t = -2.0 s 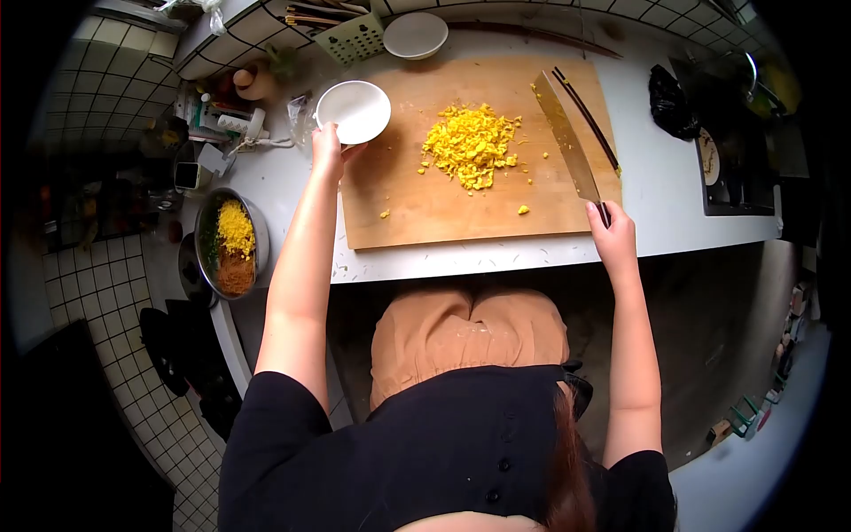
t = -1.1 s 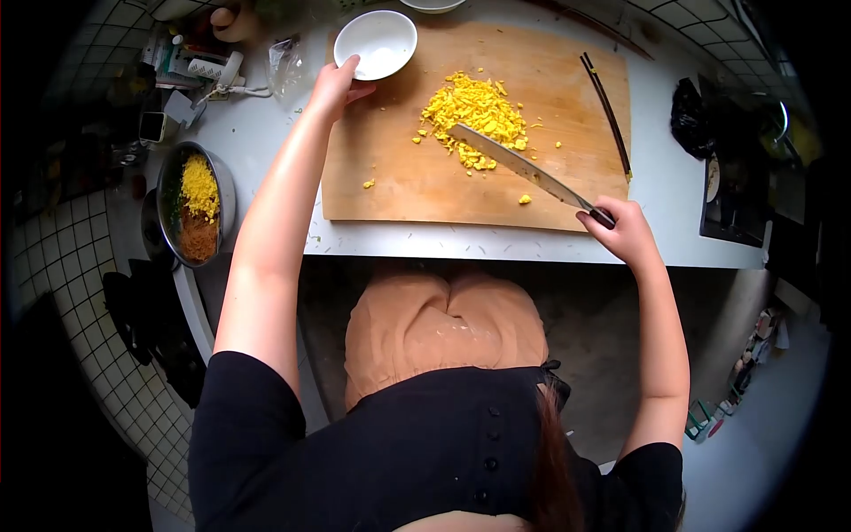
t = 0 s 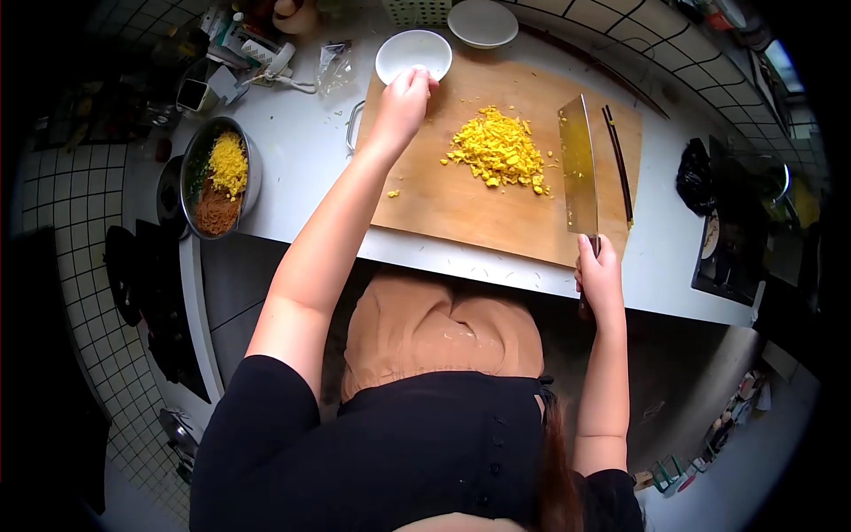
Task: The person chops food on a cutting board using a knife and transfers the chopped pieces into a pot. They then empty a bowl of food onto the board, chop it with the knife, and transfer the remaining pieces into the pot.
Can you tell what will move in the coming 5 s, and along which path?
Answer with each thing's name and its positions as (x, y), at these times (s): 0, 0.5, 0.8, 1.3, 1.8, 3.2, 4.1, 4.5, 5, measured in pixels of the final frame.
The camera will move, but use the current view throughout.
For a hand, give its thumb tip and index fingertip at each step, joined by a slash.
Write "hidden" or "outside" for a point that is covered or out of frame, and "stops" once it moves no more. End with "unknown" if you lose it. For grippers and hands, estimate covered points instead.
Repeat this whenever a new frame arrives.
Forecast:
cleaver with a wooden handle: (580, 186) (553, 186) (548, 183) (541, 169) (532, 164) (526, 161) (542, 165) (548, 164) (552, 161)
left hand: (435, 72)/(439, 86) (556, 113)/(543, 120) (550, 113)/(541, 116) (541, 104)/(537, 105) (540, 96)/(529, 101) (540, 95)/(530, 101) (544, 99)/(536, 104) stops
right hand: (580, 235)/(581, 252) (550, 209)/(544, 234) (545, 204)/(534, 231) (538, 187)/(528, 219) (534, 180)/(524, 211) (524, 176)/(508, 207) (544, 179)/(537, 212) (551, 180)/(543, 213) (553, 175)/(543, 210)

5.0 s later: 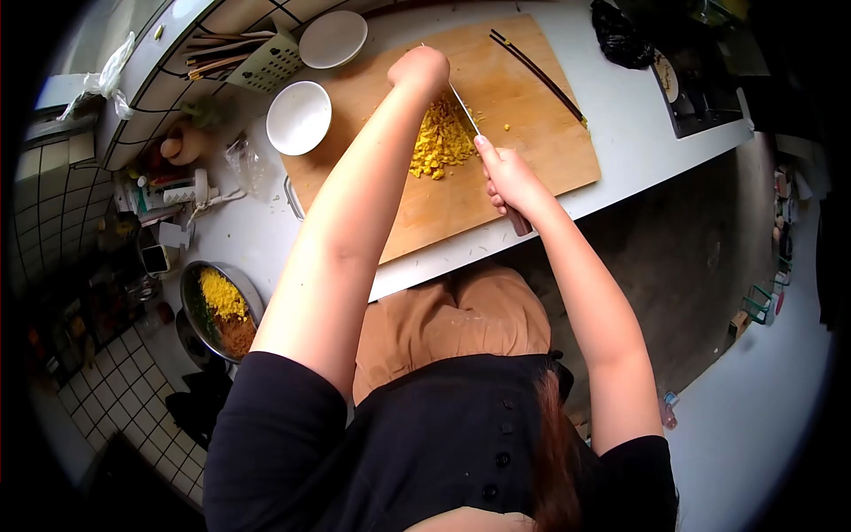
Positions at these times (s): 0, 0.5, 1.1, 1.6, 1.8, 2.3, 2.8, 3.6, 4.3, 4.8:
cleaver with a wooden handle: (471, 121) (460, 133) (447, 143) (439, 132) (440, 146) (437, 145) (427, 135) (422, 145) (417, 158) (415, 154)
left hand: (433, 70)/(432, 73) (425, 73)/(422, 79) (414, 70)/(412, 82) (406, 72)/(404, 79) (407, 73)/(405, 82) (404, 74)/(402, 84) (391, 74)/(392, 83) (390, 75)/(390, 87) (388, 84)/(388, 94) (385, 85)/(385, 92)
right hand: (476, 138)/(489, 174) (465, 152)/(475, 188) (451, 161)/(460, 191) (443, 153)/(459, 187) (441, 162)/(454, 193) (440, 163)/(453, 194) (429, 157)/(447, 189) (426, 165)/(440, 195) (418, 178)/(430, 206) (418, 173)/(430, 203)

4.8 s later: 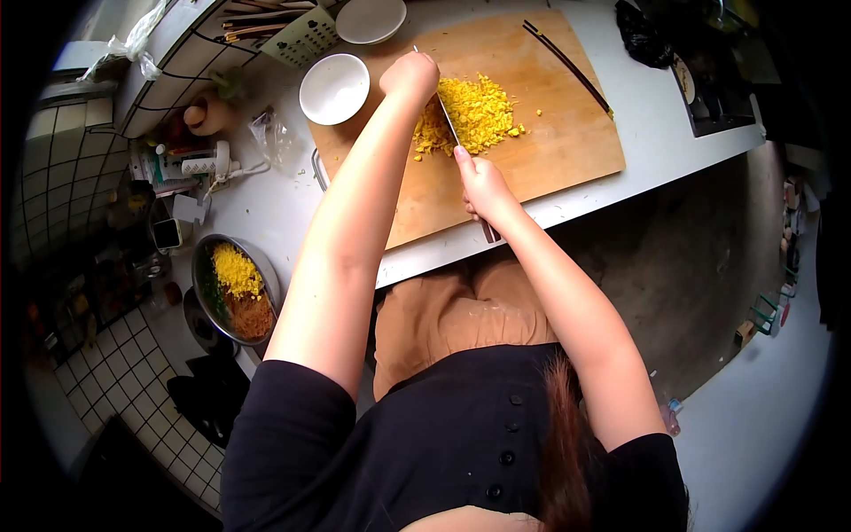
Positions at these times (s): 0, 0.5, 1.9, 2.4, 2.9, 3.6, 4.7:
white bowl: (334, 89) (334, 89) (334, 89) (334, 89) (333, 88) (343, 47) (366, 14)
cleaver with a wooden handle: (452, 130) (447, 120) (438, 139) (427, 136) (431, 129) (438, 121) (437, 118)
left hand: (424, 63)/(422, 71) (415, 63)/(413, 67) (410, 71)/(410, 75) (401, 64)/(400, 77) (357, 88)/(358, 120) (334, 82)/(348, 87) (354, 26)/(369, 49)
right hand: (457, 147)/(467, 179) (450, 135)/(463, 172) (439, 152)/(446, 187) (430, 154)/(443, 185) (439, 153)/(449, 183) (458, 150)/(460, 183) (458, 149)/(460, 181)

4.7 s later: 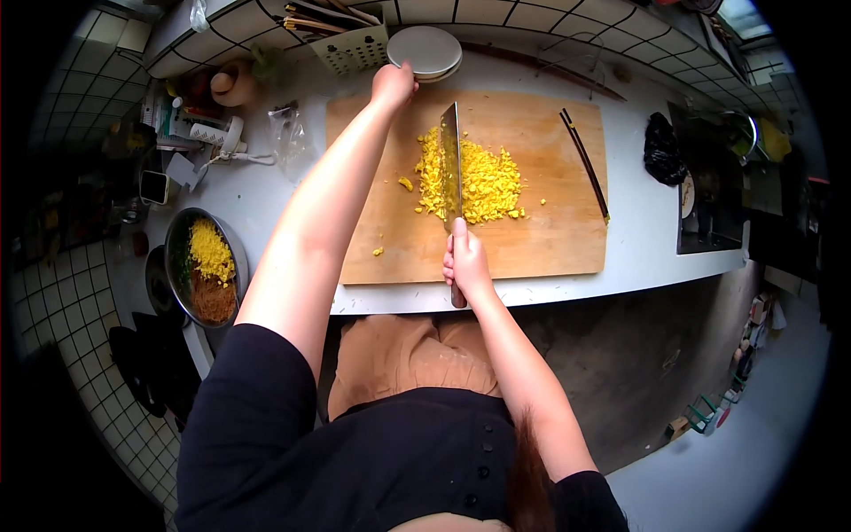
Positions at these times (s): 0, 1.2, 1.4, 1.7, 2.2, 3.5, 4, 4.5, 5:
white bowl: (424, 51) (421, 67) stops
cleaver with a wooden handle: (452, 184) (434, 190) (432, 184) (425, 187) (413, 199) (409, 195) (415, 193) (370, 270) (432, 227)
left hand: (408, 59)/(413, 87) (432, 116)/(425, 124) (425, 110)/(418, 121) (419, 113)/(414, 121) (402, 118)/(395, 129) (395, 121)/(392, 131) (397, 119)/(393, 131) (329, 218)/(322, 239) (383, 179)/(381, 201)
right hand: (461, 220)/(452, 248) (431, 212)/(433, 242) (430, 205)/(435, 239) (422, 208)/(428, 239) (419, 221)/(425, 253) (413, 215)/(421, 249) (420, 214)/(429, 244) (396, 291)/(413, 315) (456, 249)/(476, 270)

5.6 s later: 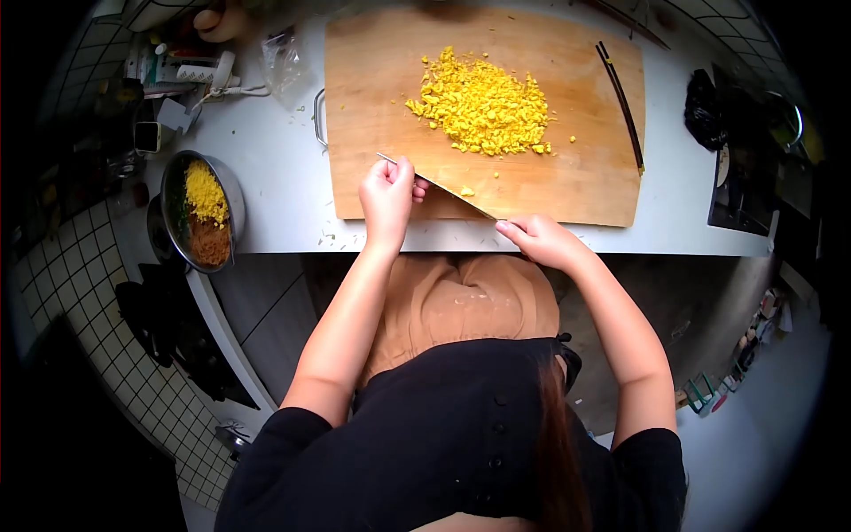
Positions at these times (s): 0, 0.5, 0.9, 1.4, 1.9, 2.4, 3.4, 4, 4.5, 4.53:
cleaver with a wooden handle: (465, 205) (495, 155) (489, 158) (512, 161) (507, 148) (506, 140) (503, 117) (497, 109) stops
left hand: (406, 156)/(405, 181) (425, 138)/(418, 125) (435, 150)/(437, 136) (449, 156)/(449, 145) (433, 146)/(432, 134) (433, 149)/(432, 132) (423, 127)/(422, 112) (418, 117)/(419, 102) (426, 114)/(429, 99) (423, 112)/(425, 98)
right hand: (498, 225)/(518, 242) (531, 184)/(558, 186) (526, 178)/(556, 197) (553, 156)/(567, 181) (545, 139)/(564, 167) (546, 129)/(565, 155) (545, 105)/(563, 132) (544, 95)/(565, 125) (545, 99)/(555, 122) (544, 97)/(554, 120)

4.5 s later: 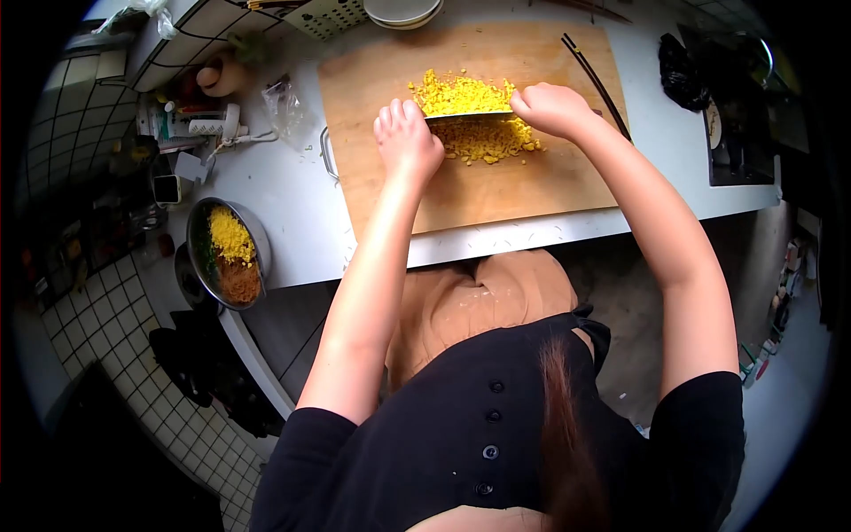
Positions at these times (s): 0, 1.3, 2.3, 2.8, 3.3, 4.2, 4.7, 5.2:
cleaver with a wooden handle: (485, 117) (471, 94) (459, 82) (448, 67) (440, 63) (444, 44) (481, 92) (424, 154)
left hand: (416, 133)/(415, 120) (407, 120)/(405, 106) (396, 111)/(394, 97) (387, 102)/(383, 89) (382, 103)/(376, 90) (378, 64)/(373, 61) (412, 117)/(412, 113) (379, 89)/(351, 96)
right hand: (517, 97)/(534, 116) (504, 69)/(526, 88) (486, 52)/(508, 67) (471, 37)/(501, 53) (459, 34)/(486, 46) (467, 22)/(499, 39) (505, 68)/(537, 85) (444, 182)/(468, 195)

